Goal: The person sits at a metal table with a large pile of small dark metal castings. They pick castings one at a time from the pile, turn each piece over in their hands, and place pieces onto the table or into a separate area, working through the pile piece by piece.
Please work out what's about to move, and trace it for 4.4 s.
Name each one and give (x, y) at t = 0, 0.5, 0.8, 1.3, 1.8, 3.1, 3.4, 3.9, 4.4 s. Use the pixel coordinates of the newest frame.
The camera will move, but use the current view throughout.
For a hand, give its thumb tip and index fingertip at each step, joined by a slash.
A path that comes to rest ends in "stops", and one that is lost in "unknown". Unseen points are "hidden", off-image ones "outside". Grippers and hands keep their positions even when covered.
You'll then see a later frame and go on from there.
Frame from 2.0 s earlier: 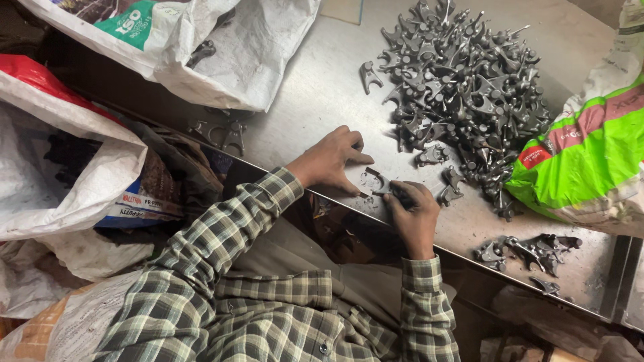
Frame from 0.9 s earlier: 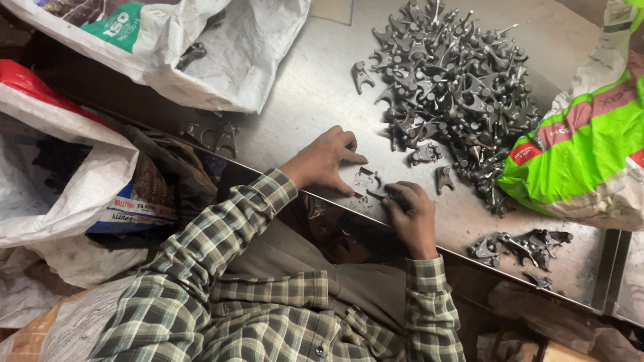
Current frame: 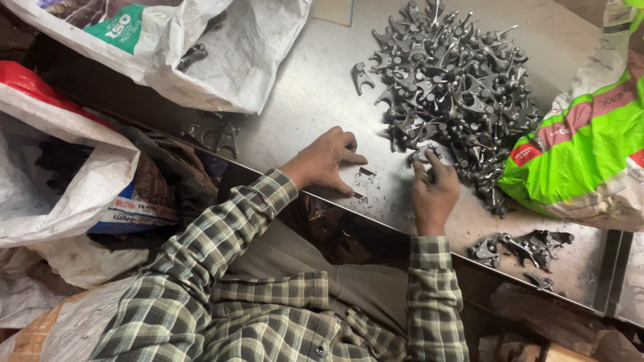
dark metal fork casting: (425, 152) (403, 188) (395, 186) (379, 185) (376, 182) (234, 148) stops
dark metal fork casting: (443, 181) (443, 181) (443, 181) (443, 181) (443, 181) (445, 185) (406, 186) (379, 182) (378, 185)
right hand: (415, 165)/(427, 155) (418, 188)/(411, 188) (393, 194)/(405, 178) (379, 195)/(390, 182) (377, 191)/(387, 179) (443, 184)/(441, 168) (430, 229)/(396, 202) (405, 214)/(373, 201) (395, 224)/(384, 208)

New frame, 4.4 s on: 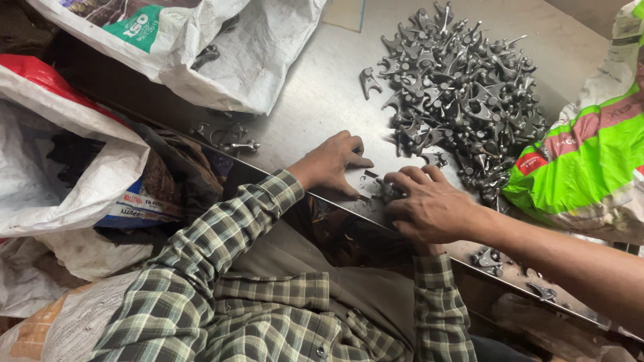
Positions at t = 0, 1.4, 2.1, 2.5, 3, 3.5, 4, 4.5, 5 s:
dark metal fork casting: (435, 159) (435, 161) (382, 188) (431, 208) hidden hidden hidden hidden hidden
dark metal fork casting: hidden hidden hidden hidden hidden hidden (425, 197) (414, 212) (403, 201)
right hand: (399, 228)/(388, 212) (440, 169)/(450, 147) (384, 197)/(393, 186) (431, 193)/(430, 184) (528, 180)/(512, 157) (397, 110)/(417, 90) (436, 188)/(446, 167) (401, 205)/(413, 202) (406, 202)/(407, 195)

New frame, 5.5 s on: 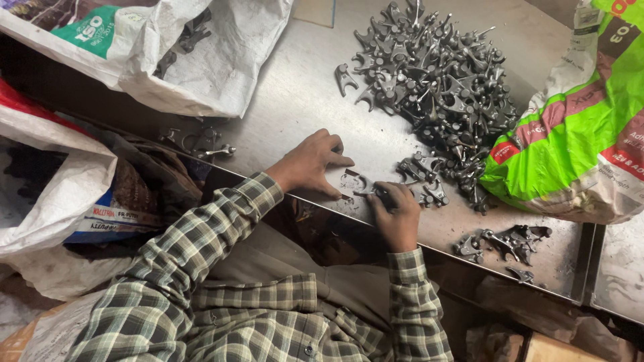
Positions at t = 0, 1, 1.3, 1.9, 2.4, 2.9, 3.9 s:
dark metal fork casting: (435, 196) (423, 196) (412, 201) (365, 185) (359, 182) (465, 212) hidden
dark metal fork casting: hidden hidden (434, 191) (434, 191) (434, 191) (434, 191) (363, 184)
right hand: (371, 196)/(378, 184) (447, 194)/(442, 189) (409, 207)/(418, 194) (368, 195)/(375, 180) (362, 192)/(369, 177) (444, 200)/(454, 200) (367, 193)/(375, 180)

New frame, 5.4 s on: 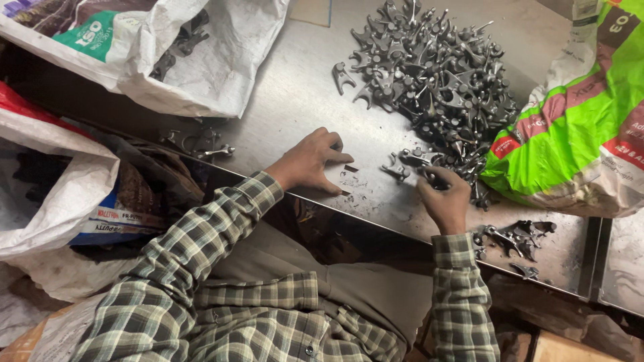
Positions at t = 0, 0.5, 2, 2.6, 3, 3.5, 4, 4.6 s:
dark metal fork casting: (415, 157) (415, 157) (415, 157) (415, 157) (410, 160) (382, 187) (360, 179) hidden
right hand: (421, 179)/(423, 169) (390, 181)/(399, 170) (473, 140)/(479, 127) (431, 151)/(433, 137) (411, 162)/(407, 150) (381, 195)/(389, 179) (361, 188)/(367, 176) (417, 177)/(433, 170)

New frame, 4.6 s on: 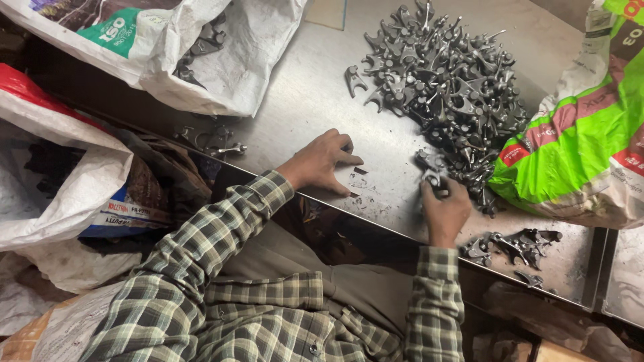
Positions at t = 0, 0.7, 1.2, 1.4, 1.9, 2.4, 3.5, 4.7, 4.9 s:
dark metal fork casting: (435, 182) (398, 186) hidden hidden hidden hidden hidden hidden hidden
dark metal fork casting: (427, 160) (427, 160) (386, 172) (381, 187) (368, 185) (451, 199) hidden hidden hidden
dark metal fork casting: hidden (431, 187) (431, 187) (431, 187) (431, 187) (431, 188) (378, 187) hidden hidden
dark metal fork casting: hidden (428, 176) (428, 176) (428, 176) (428, 176) (428, 176) (428, 176) (408, 193) (391, 193)
right hand: (424, 181)/(441, 175) (384, 179)/(394, 177) (382, 175)/(391, 166) (382, 197)/(389, 184) (370, 191)/(376, 178) (454, 192)/(459, 180) (377, 195)/(387, 182) (406, 200)/(414, 188) (385, 200)/(391, 187)

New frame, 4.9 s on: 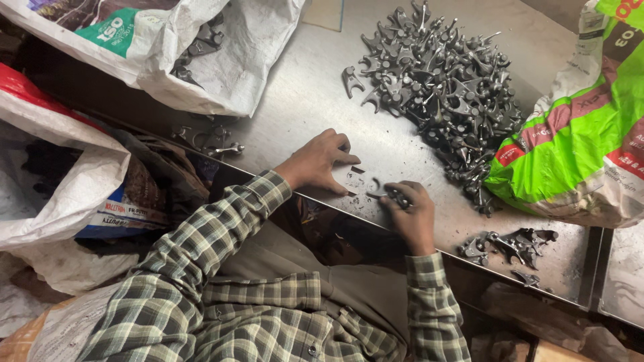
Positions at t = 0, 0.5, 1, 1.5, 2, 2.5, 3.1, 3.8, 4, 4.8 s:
dark metal fork casting: (387, 192) (368, 184) (447, 215) hidden hidden hidden hidden hidden hidden hidden
dark metal fork casting: hidden hidden hidden hidden hidden hidden (402, 193) (390, 192) (383, 187) (363, 191)
left hand: (345, 195)/(357, 163) (345, 195)/(358, 165) (347, 194)/(357, 165) (345, 194)/(358, 165) (349, 196)/(360, 166) (344, 194)/(357, 164) (331, 202)/(343, 166) (335, 206)/(345, 167) stops
right hand: (382, 200)/(388, 186) (370, 194)/(375, 179) (488, 214)/(465, 191) (463, 145)/(448, 108) (406, 54)/(423, 42) (378, 103)/(392, 81) (436, 181)/(443, 166) (384, 191)/(387, 183) (394, 196)/(393, 181) (367, 200)/(374, 186)

